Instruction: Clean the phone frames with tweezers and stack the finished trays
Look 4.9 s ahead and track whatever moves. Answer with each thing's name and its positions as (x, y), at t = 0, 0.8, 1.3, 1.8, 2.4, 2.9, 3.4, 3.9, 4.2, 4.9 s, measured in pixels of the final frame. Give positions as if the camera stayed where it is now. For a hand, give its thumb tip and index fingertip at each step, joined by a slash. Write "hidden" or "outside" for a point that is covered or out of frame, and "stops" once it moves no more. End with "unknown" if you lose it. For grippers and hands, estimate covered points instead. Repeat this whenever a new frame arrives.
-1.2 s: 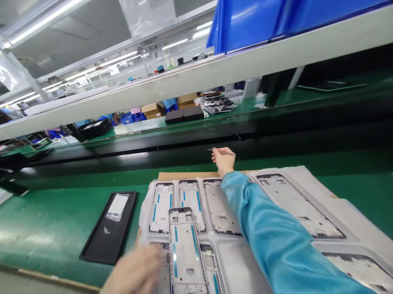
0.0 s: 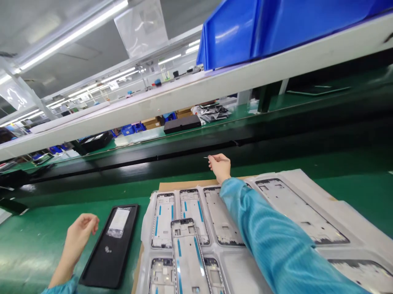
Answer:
metal tweezers: (212, 158) (148, 210) (157, 208) (165, 185) (195, 177) (189, 177) (179, 188) (173, 192) (174, 193) (203, 165)
phone frame with blue strips: (189, 261) (189, 261) (189, 261) (189, 261) (185, 248) (183, 224) (159, 217) (145, 220) (146, 219) (137, 217)
tiny clear part: hidden (116, 206) (117, 205) (126, 188) (133, 170) (133, 171) (135, 186) (140, 187) hidden hidden
left hand: (106, 211)/(99, 220) (110, 203)/(114, 206) (116, 203)/(117, 207) (154, 196)/(157, 196) (179, 232)/(177, 225) (178, 196)/(177, 195) (155, 184)/(157, 174) (147, 187)/(152, 179) (144, 184)/(153, 181) (134, 181)/(139, 180)
right hand: (210, 154)/(211, 154) (137, 221)/(134, 217) (138, 216)/(138, 215) (148, 195)/(158, 190) (172, 185)/(183, 183) (168, 181)/(183, 181) (153, 194)/(163, 196) (154, 194)/(159, 199) (155, 193)/(159, 199) (179, 162)/(179, 161)

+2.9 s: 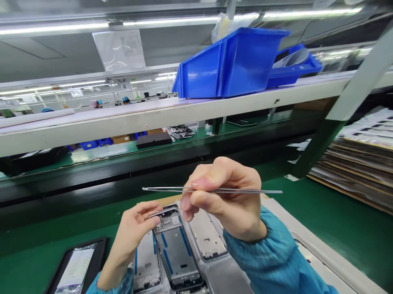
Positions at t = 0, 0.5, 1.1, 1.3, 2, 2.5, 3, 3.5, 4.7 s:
metal tweezers: (212, 190) (184, 204) (167, 210) (169, 211) (203, 178) (188, 172) (188, 168) (188, 168) (193, 167)
phone frame with blue strips: (175, 247) (150, 245) (136, 253) (137, 252) (123, 253) (123, 249) (227, 282) (228, 287) (234, 288)
phone frame with blue strips: (208, 237) (208, 237) (208, 237) (208, 237) (208, 237) (208, 237) (208, 237) (208, 237) (181, 239)
tiny clear part: (144, 189) (129, 209) (124, 210) hidden hidden hidden hidden hidden hidden
left hand: (165, 215)/(162, 214) (140, 204)/(139, 192) (132, 209)/(135, 199) (128, 206)/(137, 201) (116, 204)/(119, 201) (106, 212)/(105, 210) (209, 238)/(204, 237) (216, 274)/(210, 248) (176, 195)/(173, 194)
right hand: (190, 197)/(203, 195) (154, 216)/(165, 216) (143, 216)/(150, 222) (145, 215)/(151, 221) (176, 177)/(178, 175) (180, 163)/(181, 163) (184, 163)/(183, 164) (186, 162)/(185, 163) (190, 161)/(188, 163)

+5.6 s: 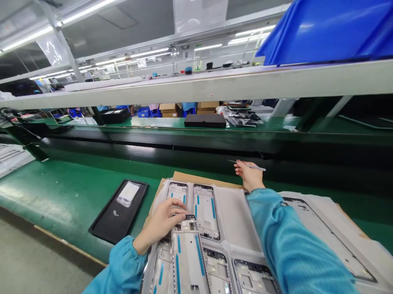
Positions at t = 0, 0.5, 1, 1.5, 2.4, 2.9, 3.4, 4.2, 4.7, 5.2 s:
metal tweezers: (247, 165) (246, 165) (243, 165) (243, 164) (235, 163) (233, 161) (240, 155) (210, 190) (210, 193) (209, 189)
phone frame with blue strips: (189, 260) (160, 228) (96, 241) (178, 253) (190, 227) stops
left hand: (189, 216)/(184, 208) (150, 185)/(150, 190) (111, 202)/(107, 205) (175, 182)/(180, 197) unknown
right hand: (239, 159)/(237, 160) (237, 159)/(235, 160) (235, 158)/(234, 159) (235, 157)/(233, 159) (233, 154)/(231, 155) (232, 154)/(230, 155) (234, 143)/(230, 144) (184, 193)/(193, 188) (182, 196)/(193, 192) (180, 192)/(190, 191)

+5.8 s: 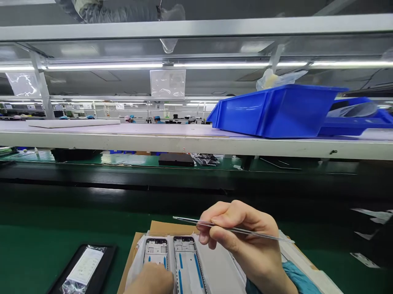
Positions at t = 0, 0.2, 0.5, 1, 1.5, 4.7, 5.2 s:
metal tweezers: (232, 229) (236, 229) (238, 236) (201, 253) (200, 250) (241, 232) (250, 232)
phone frame with blue strips: (174, 286) (173, 278) (173, 266) (166, 284) (171, 290) (225, 278) (225, 278)
tiny clear part: (174, 217) (175, 216) (174, 224) (150, 232) hidden hidden hidden
right hand: (212, 228)/(218, 231) (213, 232)/(222, 233) (211, 241)/(222, 242) (171, 250)/(175, 256) (173, 250)/(172, 254) (229, 234)/(233, 232) (237, 243)/(254, 259)

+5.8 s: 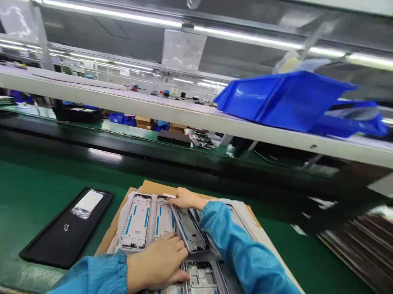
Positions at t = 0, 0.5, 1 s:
phone frame with blue strips: (189, 229) (186, 231) (190, 237)
left hand: (192, 286)/(189, 262) (163, 251)/(171, 237) (69, 225)/(65, 228)
right hand: (168, 195)/(171, 196) (172, 197)/(176, 196) (171, 198)/(179, 203)

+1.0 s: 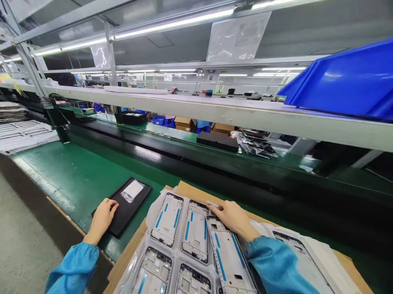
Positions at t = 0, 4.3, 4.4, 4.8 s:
metal tweezers: (216, 207) hidden (218, 205) (276, 202)
phone frame with blue strips: (230, 257) (218, 222) (218, 222) (223, 247)
tiny clear part: hidden hidden (173, 183) (213, 170)

